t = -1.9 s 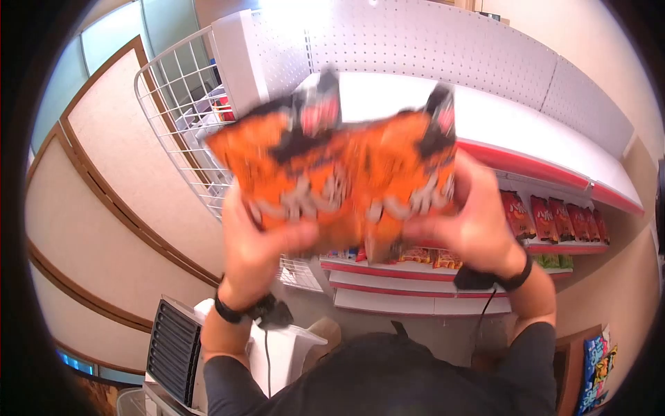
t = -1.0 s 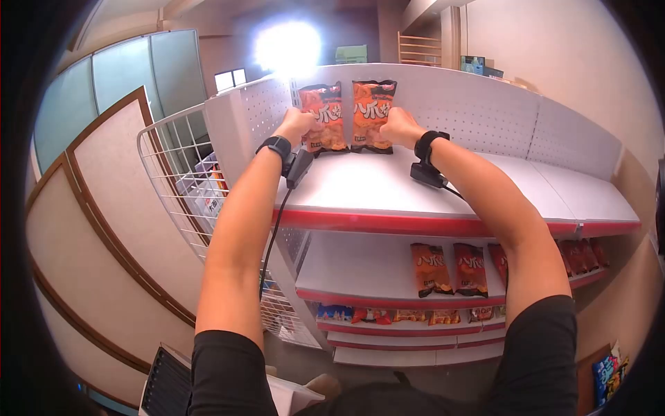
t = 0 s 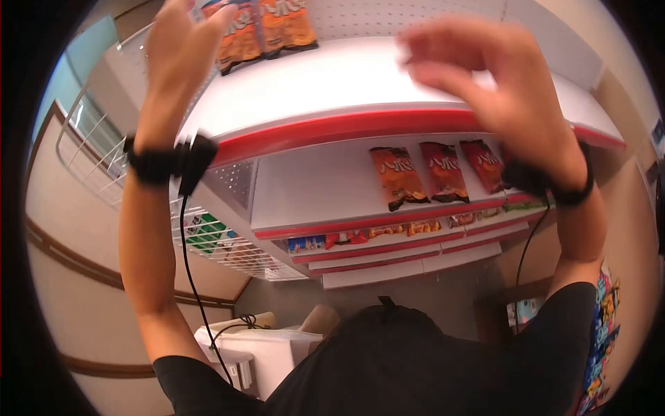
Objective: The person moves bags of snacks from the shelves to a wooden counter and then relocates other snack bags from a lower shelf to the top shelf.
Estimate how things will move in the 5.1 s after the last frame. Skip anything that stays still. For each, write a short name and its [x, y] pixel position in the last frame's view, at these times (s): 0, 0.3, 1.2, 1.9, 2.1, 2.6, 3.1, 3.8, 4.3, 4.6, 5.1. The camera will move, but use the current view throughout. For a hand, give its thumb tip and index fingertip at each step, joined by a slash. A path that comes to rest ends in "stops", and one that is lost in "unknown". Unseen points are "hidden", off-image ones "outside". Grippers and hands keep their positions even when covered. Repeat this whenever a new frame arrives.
orange snack bag: [398, 177] [398, 177] [428, 229] outside outside [349, 6] stops
red snack bag: [444, 172] [444, 172] [479, 228] outside [419, 1] [402, 7] [407, 4] stops
red snack bag: [484, 165] [484, 165] [484, 165] [484, 165] [484, 165] [484, 165] [484, 165] [484, 165] [478, 170] [468, 196] [518, 235]
left hand: [225, 10]/outside [362, 219]/[362, 200] [433, 252]/[432, 215] outside [352, 3]/outside [346, 17]/[328, 14] [340, 6]/[329, 5] [471, 235]/[480, 207] [464, 200]/[446, 191] [471, 214]/[463, 203] [502, 258]/[504, 218]
right hand: [420, 77]/[406, 49] [458, 190]/[464, 183] [485, 250]/[481, 213] [457, 4]/outside [426, 12]/[427, 6] [418, 22]/[422, 17] [432, 29]/[443, 25] [502, 167]/[508, 162] [482, 167]/[484, 170] [482, 202]/[482, 201] [520, 164]/[530, 162]

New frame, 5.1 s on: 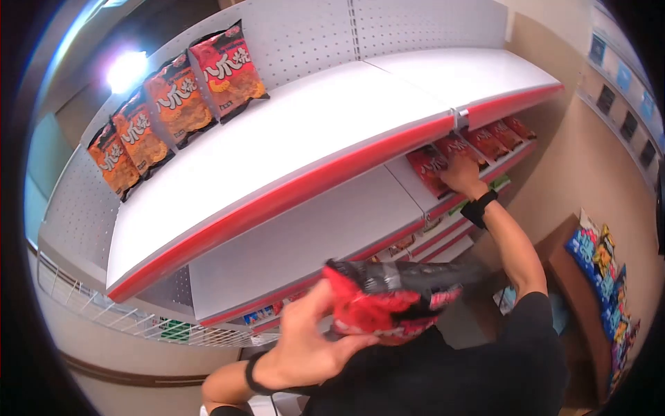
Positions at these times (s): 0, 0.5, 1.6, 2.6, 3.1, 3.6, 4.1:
red snack bag: [393, 302] [309, 29] [296, 44] stops
red snack bag: [429, 170] [442, 163] [375, 9] [357, 33] [359, 30] outside [373, 8]
left hand: [371, 336]/[362, 291] [322, 39]/[313, 33] [298, 50]/[281, 50] [318, 36]/[327, 8] [345, 39]/[358, 11] [379, 17]/[362, 10] [373, 21]/[362, 13]
right hand: [434, 170]/[448, 160] [440, 172]/[440, 148] [386, 13]/[393, 15] [369, 32]/[373, 34] [369, 33]/[369, 32] [393, 4]/[382, 5] [390, 3]/[379, 5]

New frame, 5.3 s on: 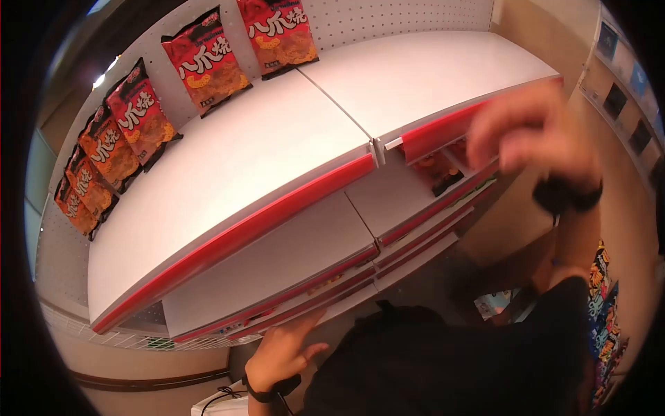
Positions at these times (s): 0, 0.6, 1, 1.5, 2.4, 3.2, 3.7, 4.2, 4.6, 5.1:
red snack bag: [439, 173] [432, 173] [433, 182] [570, 193] [352, 7] stops
red snack bag: [462, 154] [462, 154] [462, 154] [462, 154] [462, 154] [462, 154] [469, 154] [463, 166] [555, 95] [417, 1]
left hand: [327, 349]/[325, 314] [347, 328]/[344, 293] [336, 334]/[331, 300] [347, 330]/[351, 298] [396, 293]/[380, 269] [419, 269]/[412, 243] [437, 271]/[434, 243] [422, 282]/[415, 255] [436, 271]/[430, 248] [419, 285]/[412, 258]
right hand: [490, 161]/[472, 138] [419, 164]/[435, 143] [437, 183]/[440, 166] [581, 222]/[567, 159] [362, 15]/[357, 10] [550, 146]/[539, 139] [462, 141]/[472, 129] [480, 168]/[474, 144] [562, 130]/[550, 94] [427, 6]/[426, 5]

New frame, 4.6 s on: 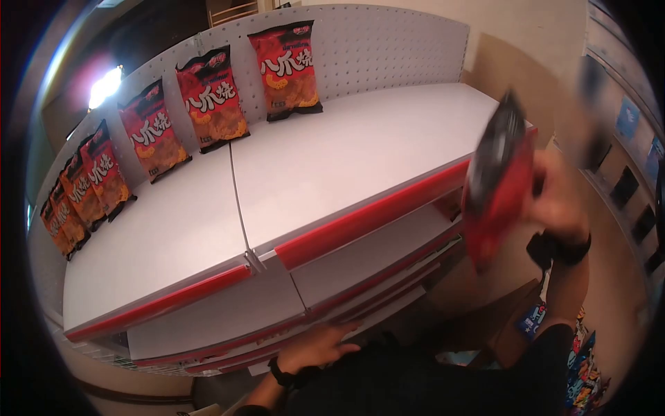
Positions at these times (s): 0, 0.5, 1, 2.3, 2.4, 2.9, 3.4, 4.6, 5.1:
red snack bag: [497, 182] [362, 58] [352, 63] stops
red snack bag: [449, 206] [449, 206] [449, 206] [454, 210] [458, 217] [514, 94] [407, 61] stops
left hand: [358, 348]/[358, 324] [341, 358]/[338, 331] [337, 359]/[330, 334] [395, 329]/[388, 308] [402, 324]/[395, 303] [406, 319]/[404, 297] [376, 334]/[369, 312] [398, 323]/[393, 303] [397, 321]/[394, 302]
right hand: [503, 224]/[492, 178] [370, 63]/[373, 61] [373, 67]/[385, 69] [458, 199]/[454, 185] [472, 214]/[463, 199] [522, 102]/[510, 83] [409, 61]/[412, 60] [464, 176]/[464, 177] [485, 203]/[488, 188]

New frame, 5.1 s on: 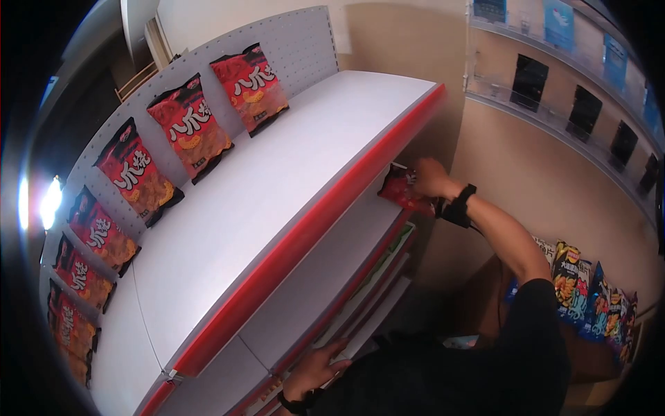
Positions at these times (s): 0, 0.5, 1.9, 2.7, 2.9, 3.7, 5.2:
red snack bag: [406, 189] [448, 92] [322, 85] [324, 83] [324, 73] [307, 57] [336, 86]
left hand: [351, 361]/[345, 339] [350, 366]/[348, 344] [348, 366]/[337, 350] [350, 370]/[338, 355] stops
right hand: [413, 194]/[412, 174] [440, 90]/[433, 67] [307, 79]/[318, 87] [328, 88]/[339, 85] [328, 75]/[337, 74] [320, 74]/[329, 66] [331, 51]/[339, 53]

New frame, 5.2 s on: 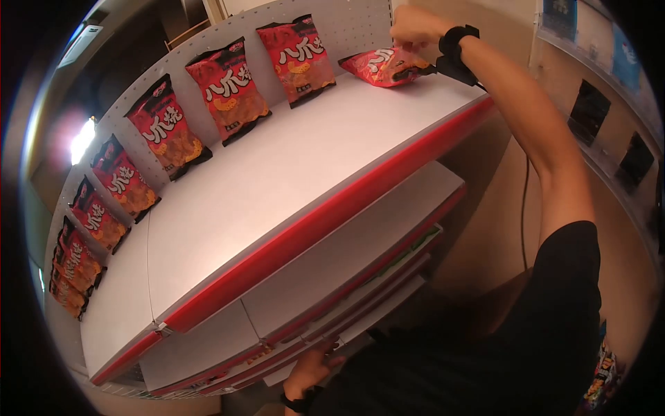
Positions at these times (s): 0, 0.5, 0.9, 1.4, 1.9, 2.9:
red snack bag: [382, 67] [382, 67] [392, 76] [389, 67] [366, 24] [359, 35]
right hand: [388, 34]/[396, 37] [367, 45]/[376, 53] [386, 61]/[409, 65] [388, 55]/[397, 61] [372, 21]/[371, 21] [380, 39]/[385, 26]

